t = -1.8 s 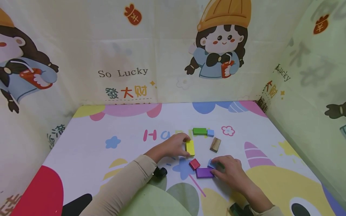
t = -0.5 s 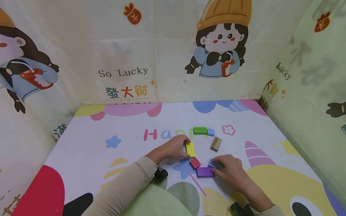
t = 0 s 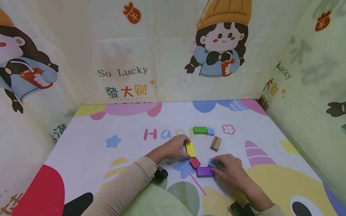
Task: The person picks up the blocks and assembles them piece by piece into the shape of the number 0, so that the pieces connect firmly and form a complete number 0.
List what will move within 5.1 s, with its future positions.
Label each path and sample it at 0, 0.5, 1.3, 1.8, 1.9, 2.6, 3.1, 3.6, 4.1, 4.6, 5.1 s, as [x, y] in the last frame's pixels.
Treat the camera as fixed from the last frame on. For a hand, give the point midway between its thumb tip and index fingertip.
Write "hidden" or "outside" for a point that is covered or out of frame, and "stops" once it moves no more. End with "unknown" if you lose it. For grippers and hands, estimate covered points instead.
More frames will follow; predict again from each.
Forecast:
left hand: [190, 152] [191, 152] [191, 152] [191, 153] [191, 152] [191, 152] [191, 149] [201, 142] [208, 136] [212, 134] [212, 134]

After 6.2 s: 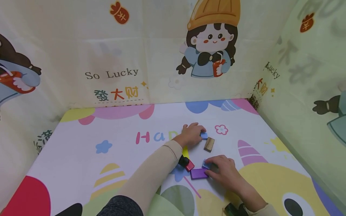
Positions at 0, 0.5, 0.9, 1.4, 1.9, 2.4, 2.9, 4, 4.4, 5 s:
light blue cube: [204, 136] [204, 136] [203, 135] [202, 135] [196, 134] [191, 135] [187, 137] [183, 138] stops
left hand: [204, 136] [204, 136] [203, 135] [201, 136] [198, 135] [193, 135] [189, 138] [184, 139] stops

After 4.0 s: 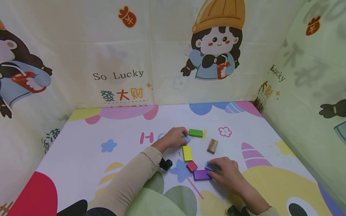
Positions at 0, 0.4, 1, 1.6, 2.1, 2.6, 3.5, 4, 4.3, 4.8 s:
left hand: [188, 140] [187, 140] [188, 140] [188, 141] [189, 142] [189, 142] [189, 140] [193, 144] [195, 148] [196, 159]

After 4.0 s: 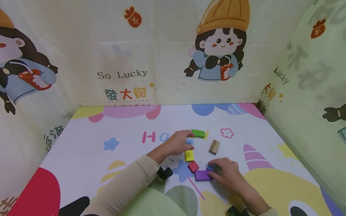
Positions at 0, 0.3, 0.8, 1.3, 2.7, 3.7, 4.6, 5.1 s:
left hand: [195, 144] [197, 148] [198, 159] [198, 166] [201, 173] stops
right hand: [208, 171] [209, 171] [209, 172] [208, 172] [208, 172] [211, 164] [216, 150] [217, 150]

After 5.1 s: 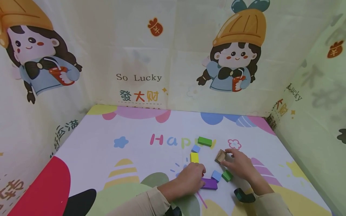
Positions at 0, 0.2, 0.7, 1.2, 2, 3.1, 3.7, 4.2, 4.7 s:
brown wooden block: [221, 157] [220, 157] [219, 156] [218, 156] [217, 158] [217, 158] [216, 160] stops
right hand: [224, 159] [224, 159] [221, 159] [221, 159] [220, 159] [220, 161] [219, 163] stops

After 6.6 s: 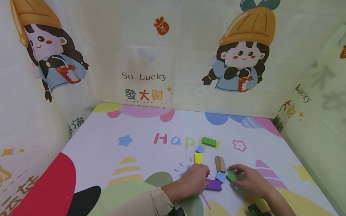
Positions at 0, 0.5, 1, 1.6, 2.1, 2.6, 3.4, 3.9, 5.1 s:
small green cube: [231, 177] [231, 176] [231, 172] [229, 168] [227, 166] [227, 164] [228, 159] [226, 157] [220, 152]
right hand: [231, 179] [231, 178] [230, 173] [229, 170] [228, 167] [228, 164] [228, 159] [226, 158] [220, 153]

